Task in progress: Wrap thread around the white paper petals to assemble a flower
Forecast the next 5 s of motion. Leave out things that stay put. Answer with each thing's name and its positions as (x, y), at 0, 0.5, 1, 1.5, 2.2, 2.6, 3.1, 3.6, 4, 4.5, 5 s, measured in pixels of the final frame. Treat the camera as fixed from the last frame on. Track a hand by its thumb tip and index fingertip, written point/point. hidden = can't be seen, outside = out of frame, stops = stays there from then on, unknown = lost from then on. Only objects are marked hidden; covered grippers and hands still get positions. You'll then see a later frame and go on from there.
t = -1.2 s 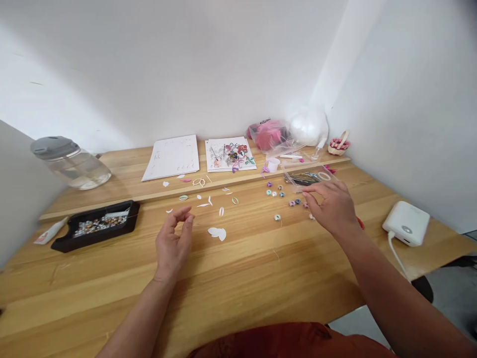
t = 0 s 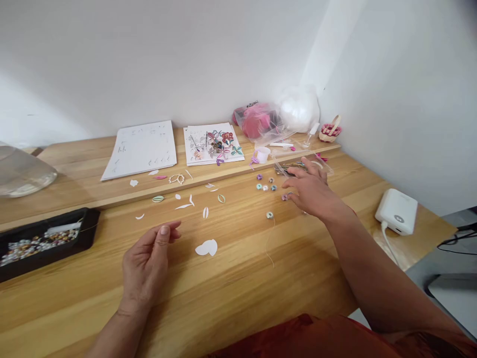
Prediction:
pink-purple thread bobbin: (284, 198) (284, 198) (278, 197) (273, 186) (289, 174) (283, 179) (275, 186) (279, 183) (277, 184) (222, 226) (213, 237)
thin piece of wire: (165, 226) (156, 227) (155, 226) (164, 225) (166, 227) (164, 225) (164, 226) (164, 227) (168, 227) hidden hidden
left hand: (169, 229)/(176, 224) (160, 227)/(172, 228) (159, 225)/(161, 216) (167, 227)/(169, 219) (170, 227)/(170, 220) (168, 226)/(169, 219) (168, 227)/(171, 219) (168, 228)/(170, 217) (170, 229)/(177, 227) (221, 235)/(218, 218) (221, 242)/(214, 228)
right hand: (291, 193)/(284, 189) (287, 196)/(283, 197) (282, 195)/(281, 195) (273, 188)/(272, 184) (290, 178)/(289, 173) (284, 182)/(283, 179) (278, 188)/(275, 183) (281, 185)/(279, 182) (277, 187)/(276, 183) (231, 226)/(224, 223) (222, 236)/(214, 241)

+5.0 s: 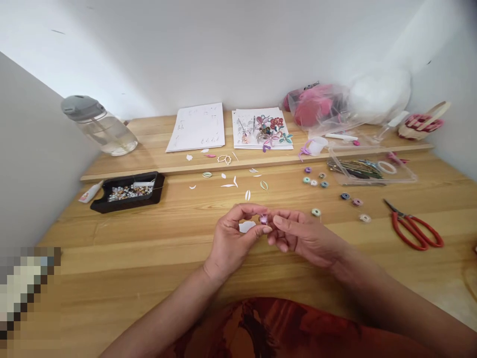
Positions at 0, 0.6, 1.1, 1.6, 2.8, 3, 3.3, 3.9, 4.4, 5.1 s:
pink-purple thread bobbin: (264, 219) (269, 222) (272, 220) hidden (289, 230) (294, 226) hidden hidden hidden hidden
thin piece of wire: hidden hidden hidden (263, 227) (236, 204) (218, 196) (217, 195) (223, 196) (223, 196) (217, 195)
left hand: (270, 226)/(264, 211) (267, 226)/(266, 225) (266, 224)/(265, 229) (266, 225)/(265, 230) (238, 203)/(235, 209) (223, 194)/(219, 201) (221, 193)/(217, 198) (226, 195)/(222, 199) (226, 196)/(221, 199) (221, 193)/(216, 197)
right hand: (274, 220)/(262, 223) (272, 226)/(264, 226) (273, 223)/(265, 219) (277, 217)/(273, 210) (283, 222)/(280, 222) (288, 216)/(287, 219) (302, 197)/(303, 196) (310, 212)/(305, 209) (314, 202)/(305, 196) (312, 205)/(305, 200)

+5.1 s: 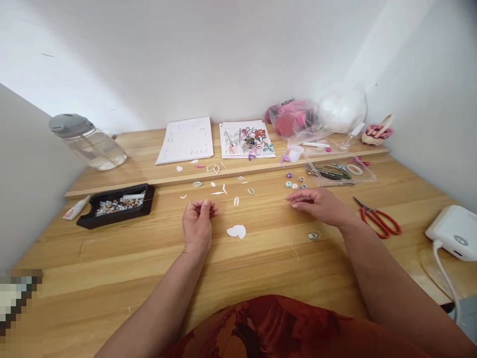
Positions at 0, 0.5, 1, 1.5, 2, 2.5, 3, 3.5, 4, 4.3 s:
pale green bobbin with gold wire: (313, 236) (313, 236) (313, 236) (323, 244) (323, 246) (323, 249) (323, 249) (327, 246) (330, 243) (339, 238)
thin piece of wire: (206, 202) (208, 201) (214, 202) (205, 202) (218, 203) (206, 199) stops
left hand: (210, 200)/(206, 204) (212, 201)/(207, 204) (216, 202)/(213, 202) (209, 202)/(204, 196) (219, 202)/(224, 202) (207, 198)/(212, 198) stops
right hand: (292, 205)/(287, 202) (299, 197)/(292, 196) (304, 221)/(303, 223) (319, 246)/(315, 244) (300, 251)/(291, 254) (270, 264)/(258, 261) (233, 295)/(227, 289) (292, 256)/(288, 253) (333, 244)/(321, 242) (345, 225)/(336, 225)

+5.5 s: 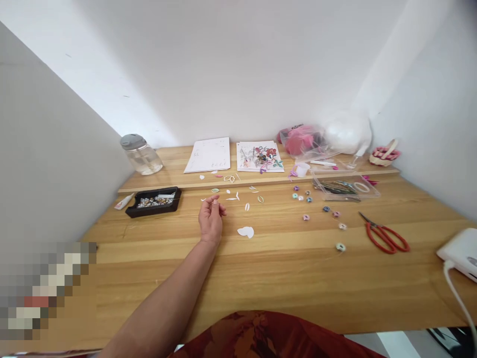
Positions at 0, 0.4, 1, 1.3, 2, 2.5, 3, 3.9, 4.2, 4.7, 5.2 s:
white spool with purple thread: (301, 170) (301, 170) (297, 166) (288, 162) (282, 174) (280, 176) (278, 178) (286, 176) (291, 173) (286, 174) (280, 183)
thin piece of wire: (215, 201) (216, 201) (219, 200) (225, 199) (267, 186) (266, 187) (253, 179) (257, 162) (255, 172) (259, 202) (258, 163)
left hand: (217, 200)/(217, 198) (218, 199)/(219, 198) (222, 200)/(223, 199) (226, 198)/(227, 198) (273, 184)/(271, 187) (269, 187)/(264, 185) (257, 177)/(253, 173) (263, 159)/(261, 167) (259, 170)/(256, 174) (266, 200)/(267, 203) (263, 146)/(268, 168)

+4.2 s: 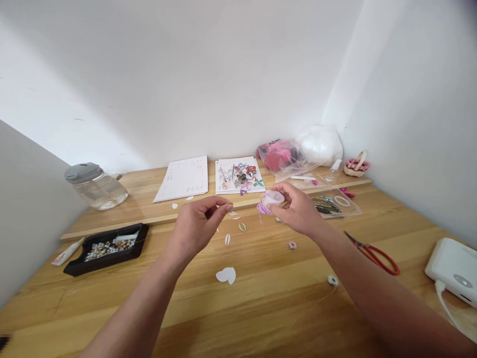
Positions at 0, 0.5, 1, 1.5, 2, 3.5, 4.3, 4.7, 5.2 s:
white spool with purple thread: (271, 201) (264, 210) (254, 234) (258, 225) (261, 219) (278, 186) stops
thin piece of wire: (229, 207) (234, 253) (225, 208) (198, 217) (226, 195) (222, 269) (236, 263) (222, 255) (244, 242)
left hand: (233, 205)/(232, 208) (241, 253)/(244, 250) (227, 190)/(239, 210) (196, 189)/(219, 201) (233, 194)/(228, 198) (228, 265)/(224, 278) (238, 259)/(235, 270) (227, 253)/(225, 263) (246, 241)/(248, 239)
right hand: (269, 206)/(269, 194) (262, 214)/(256, 196) (256, 238)/(241, 219) (259, 231)/(246, 216) (261, 221)/(249, 206) (272, 187)/(281, 183) (240, 260)/(247, 264) (254, 239)/(260, 245) (255, 245)/(259, 250)

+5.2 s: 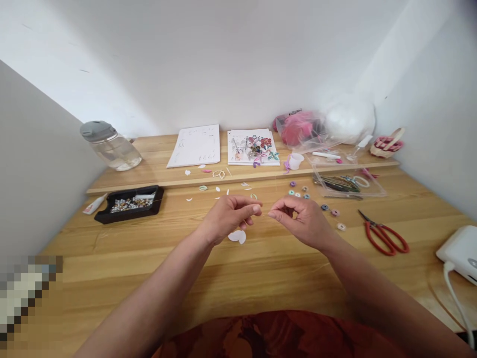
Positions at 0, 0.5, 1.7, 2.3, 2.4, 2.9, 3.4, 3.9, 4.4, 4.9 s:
thin piece of wire: (259, 208) (269, 208) (263, 209) (260, 208) (261, 208) (268, 211) (266, 211) (264, 212) (265, 213) (262, 209)
left hand: (263, 206)/(263, 206) (274, 210)/(273, 209) (265, 205)/(262, 201) (261, 198)/(262, 212) (262, 200)/(263, 212) (267, 211)/(269, 210) (267, 209)/(269, 219) (266, 213)/(267, 222) (265, 215)/(264, 222) (261, 207)/(263, 216)
right hand: (270, 212)/(273, 217) (274, 208)/(276, 214) (272, 210)/(270, 213) (273, 211)/(271, 215) (274, 211)/(272, 215) (279, 207)/(279, 211) (276, 212)/(273, 217) (275, 213)/(273, 217) (274, 213)/(271, 218) (266, 210)/(260, 210)

